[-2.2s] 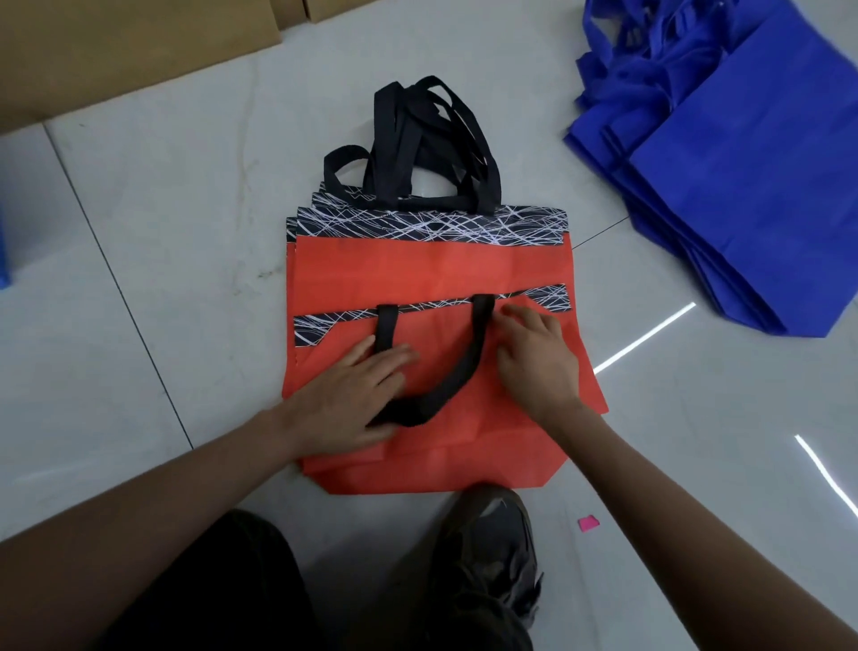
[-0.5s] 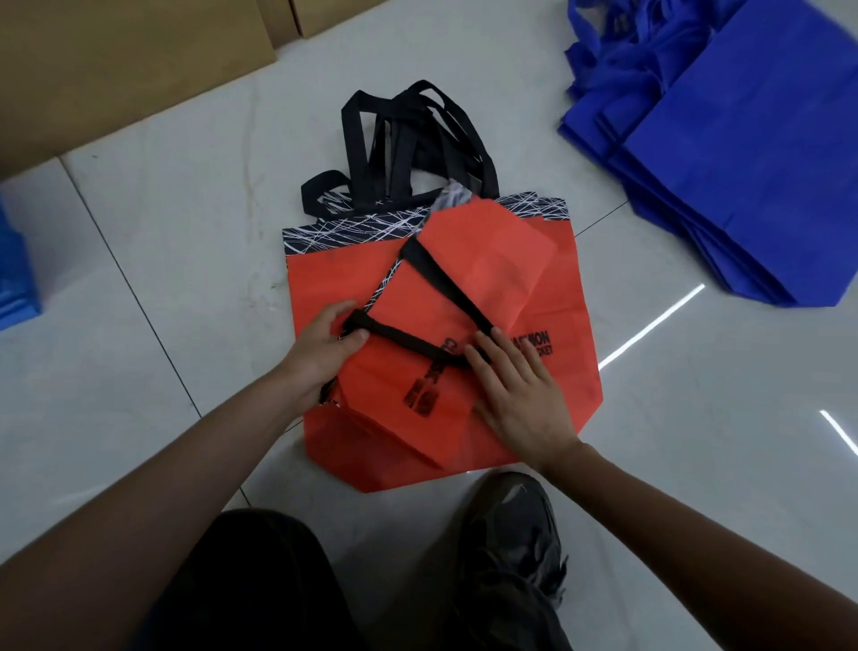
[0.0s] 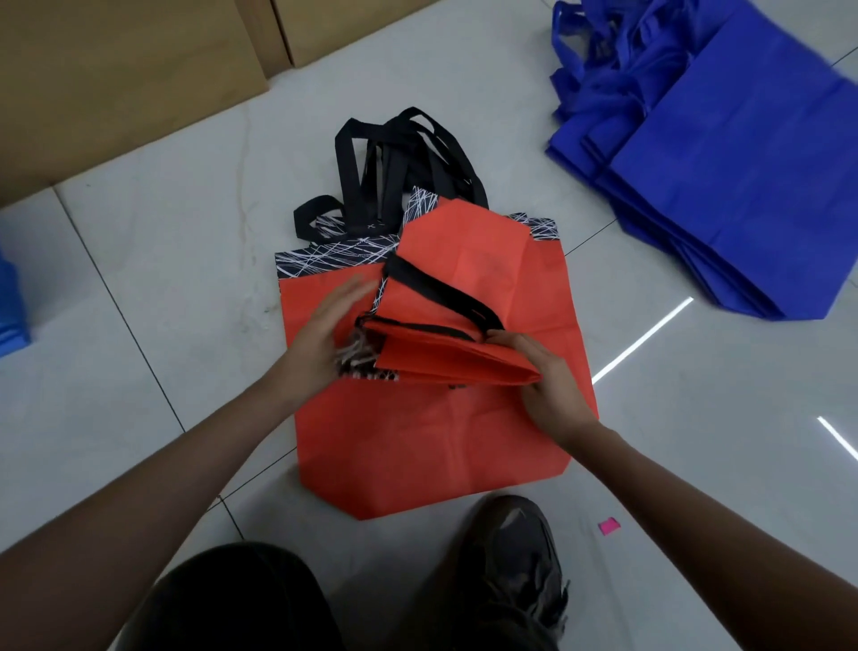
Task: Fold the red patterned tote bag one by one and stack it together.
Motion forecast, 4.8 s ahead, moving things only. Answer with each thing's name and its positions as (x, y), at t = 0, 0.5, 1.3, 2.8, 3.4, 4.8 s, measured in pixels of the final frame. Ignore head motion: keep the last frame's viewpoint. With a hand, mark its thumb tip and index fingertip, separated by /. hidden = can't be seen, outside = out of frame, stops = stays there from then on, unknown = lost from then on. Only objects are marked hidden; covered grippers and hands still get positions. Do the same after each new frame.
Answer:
red tote bag with patterned trim: (449, 302) (468, 272) (445, 356) (426, 328) (417, 328) (170, 252)
left hand: (368, 347)/(381, 290) (421, 272)/(381, 281) (410, 347)/(419, 291) (418, 355)/(381, 319) (403, 343)/(386, 309) (105, 281)/(107, 304)
right hand: (508, 354)/(485, 345) (518, 302)/(521, 306) (452, 298)/(477, 261) (447, 286)/(454, 250) (425, 345)/(420, 307) (252, 270)/(243, 267)

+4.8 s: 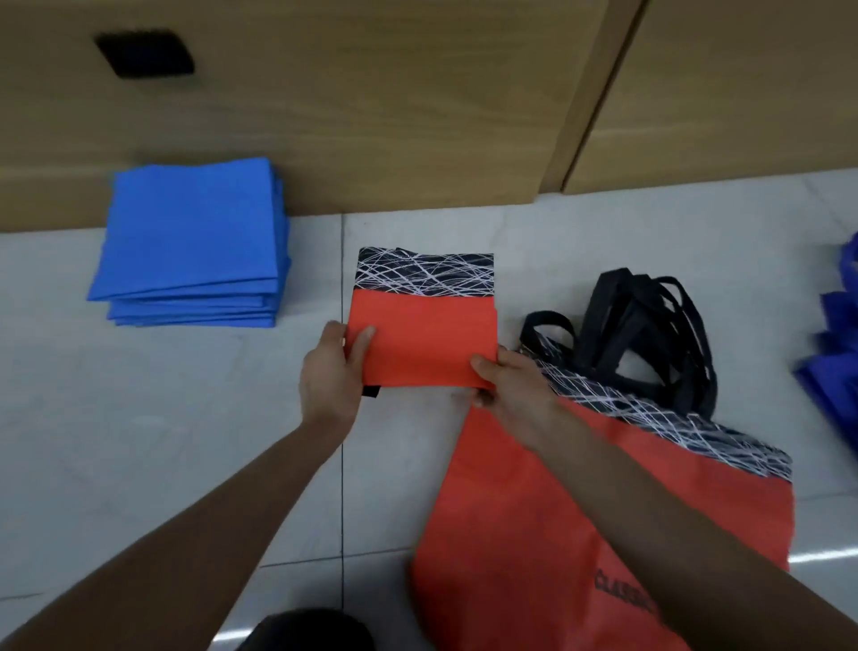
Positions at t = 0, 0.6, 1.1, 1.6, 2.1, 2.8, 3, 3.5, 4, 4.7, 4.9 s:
red tote bag with patterned trim: (424, 322) (379, 253) stops
red tote bag with patterned trim: (563, 517) (563, 517) (563, 517) (563, 517) (575, 495) (575, 475) (569, 478) (574, 454) (561, 483) (539, 495) (543, 501)
left hand: (365, 321)/(350, 335) (388, 298)/(381, 263) (434, 384)/(439, 368) (473, 517)/(433, 487) (456, 460)/(469, 473) (464, 509)/(475, 524) (454, 510)/(471, 526) (476, 495)/(479, 474) (469, 497)/(461, 438) (566, 540)/(549, 487) (564, 541)/(549, 487)
right hand: (471, 362)/(469, 360) (431, 284)/(433, 274) (573, 399)/(558, 380) outside/(634, 627) outside/(631, 643) outside outside (790, 603)/(791, 646) (737, 606)/(731, 630) (596, 541)/(606, 493) (623, 507)/(641, 480)

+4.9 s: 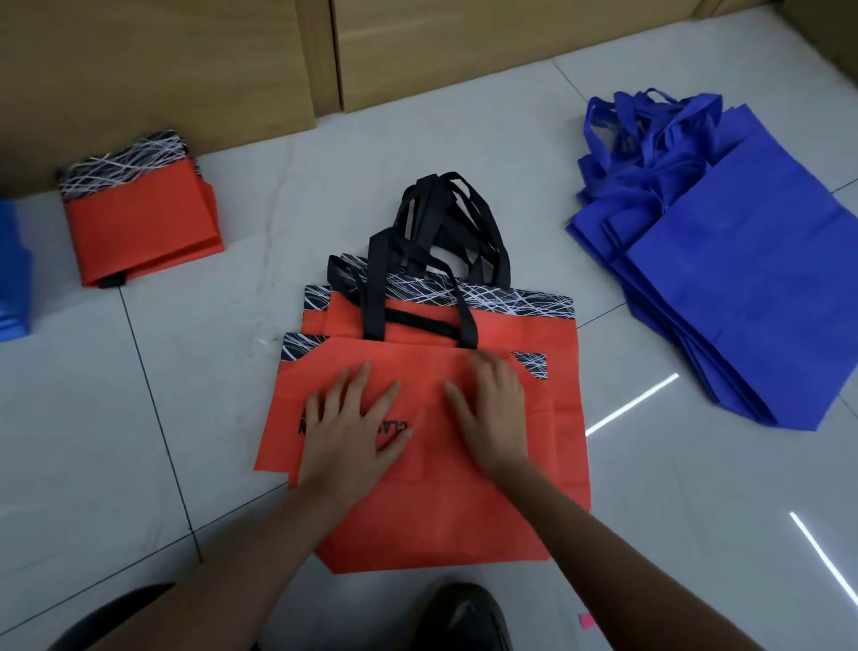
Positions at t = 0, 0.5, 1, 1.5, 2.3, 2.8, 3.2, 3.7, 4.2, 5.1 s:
red tote bag with patterned trim: (418, 409) (420, 408) (423, 405) (425, 397) (426, 389) (457, 359) (470, 335) (471, 341) (426, 385) (424, 390)
left hand: (408, 428)/(393, 390) (409, 416)/(395, 373) (409, 415)/(392, 377) (364, 388)/(358, 336) (367, 374)/(371, 338) (375, 409)/(390, 331) (417, 347)/(400, 344) (433, 337)/(391, 336) (387, 342)/(371, 322) (415, 365)/(397, 331)
right hand: (446, 380)/(464, 353) (440, 295)/(441, 284) (477, 232)/(474, 212) (464, 437)/(448, 390) (447, 450)/(440, 412) (500, 418)/(478, 418) (493, 391)/(511, 426) (503, 390)/(528, 382) (480, 381)/(515, 387) (441, 365)/(434, 327)

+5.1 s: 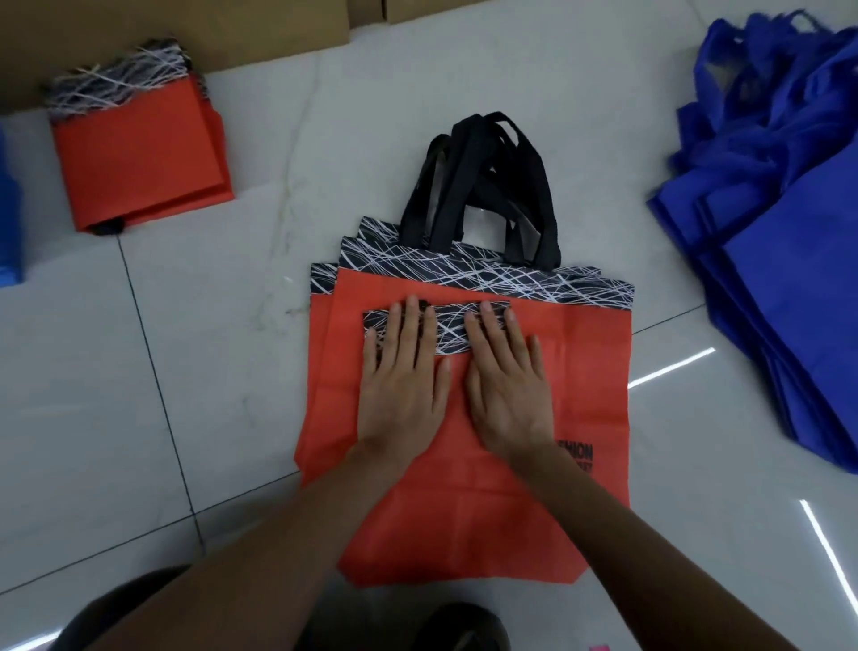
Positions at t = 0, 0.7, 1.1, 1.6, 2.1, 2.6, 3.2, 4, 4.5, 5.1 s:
red tote bag with patterned trim: (449, 376) (436, 377) (451, 378) (438, 381) (284, 277) (126, 126) (138, 136) (97, 128) (170, 152) (121, 143)
left hand: (442, 360)/(426, 315) (432, 396)/(428, 352) (435, 405)/(426, 354) (383, 349)/(376, 328) (174, 285)/(181, 326) (82, 162)/(22, 145) (134, 183)/(87, 138) (87, 180)/outside (167, 218)/(171, 157) (138, 175)/(118, 129)
right hand: (473, 362)/(470, 315) (453, 386)/(452, 342) (499, 358)/(526, 334) (504, 338)/(507, 349) (333, 255)/(329, 266) (177, 135)/(182, 140) (173, 187)/(157, 136) (353, 305)/(329, 258) (241, 211)/(215, 155) (185, 172)/(199, 112)

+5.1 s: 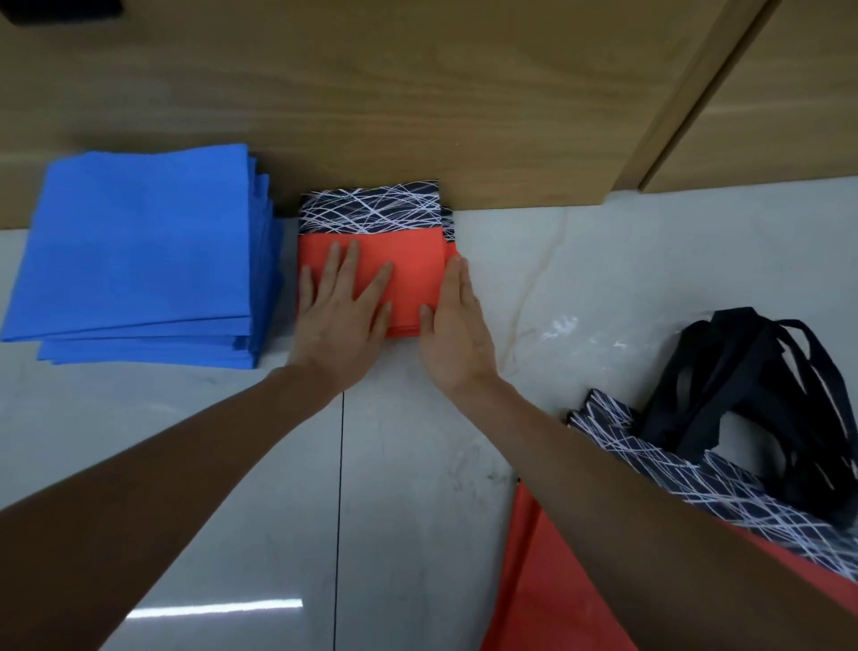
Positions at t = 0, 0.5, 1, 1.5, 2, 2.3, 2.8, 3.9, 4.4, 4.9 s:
red tote bag with patterned trim: (375, 259) (354, 251) (351, 237) (338, 253) stops
red tote bag with patterned trim: (603, 591) (603, 591) (603, 591) (603, 591) (603, 591) (658, 585) (690, 589) (632, 517) (617, 565) (610, 585)
left hand: (388, 297)/(384, 252) (368, 282)/(358, 232) (400, 300)/(374, 241) (585, 635)/(573, 561) outside outside outside (561, 589)/(527, 607) outside/(650, 563) outside/(634, 574)
right hand: (427, 300)/(456, 250) (387, 299)/(396, 249) (545, 343)/(564, 281) outside/(768, 642) outside outside outside outside outside outside/(793, 632)

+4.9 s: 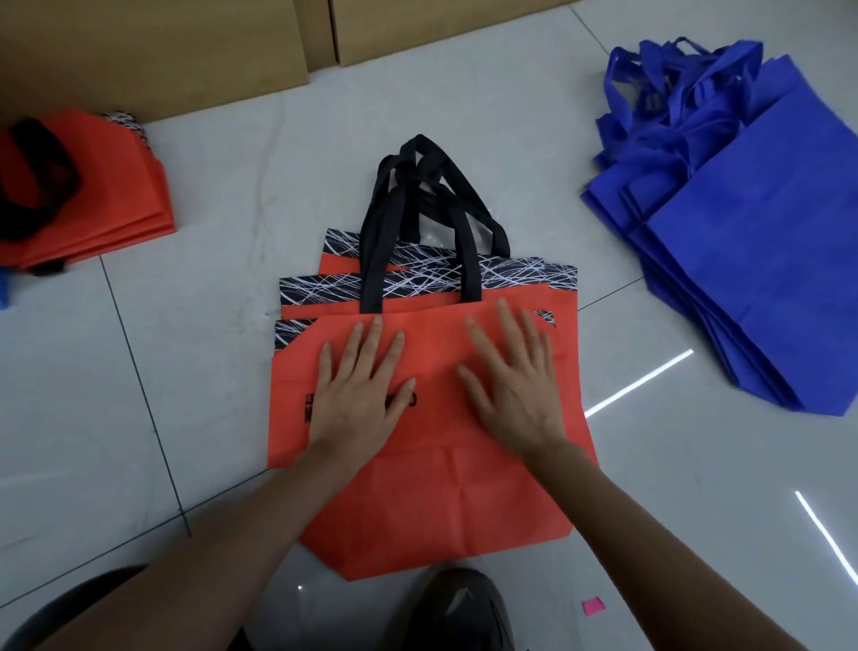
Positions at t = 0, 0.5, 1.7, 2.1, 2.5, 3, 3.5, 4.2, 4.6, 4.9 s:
red tote bag with patterned trim: (429, 383) (426, 381) (432, 368) (430, 320) (471, 300) (486, 350) (475, 360) (476, 363) (440, 350) (431, 348)
left hand: (410, 381)/(394, 340) (398, 386)/(383, 339) (375, 360)/(354, 310) (254, 344)/(281, 294) (401, 287)/(402, 261) (448, 312)/(401, 335) (483, 353)/(461, 311) (482, 359)/(481, 306) (398, 301)/(380, 325) (388, 286)/(389, 297)
right hand: (465, 365)/(472, 320) (466, 332)/(484, 316) (399, 441)/(419, 390) (468, 378)/(451, 355) (485, 373)/(492, 388) (513, 393)/(514, 422) (493, 404)/(506, 416) (504, 325)/(511, 291) (494, 318)/(509, 318) (494, 295)/(480, 320)

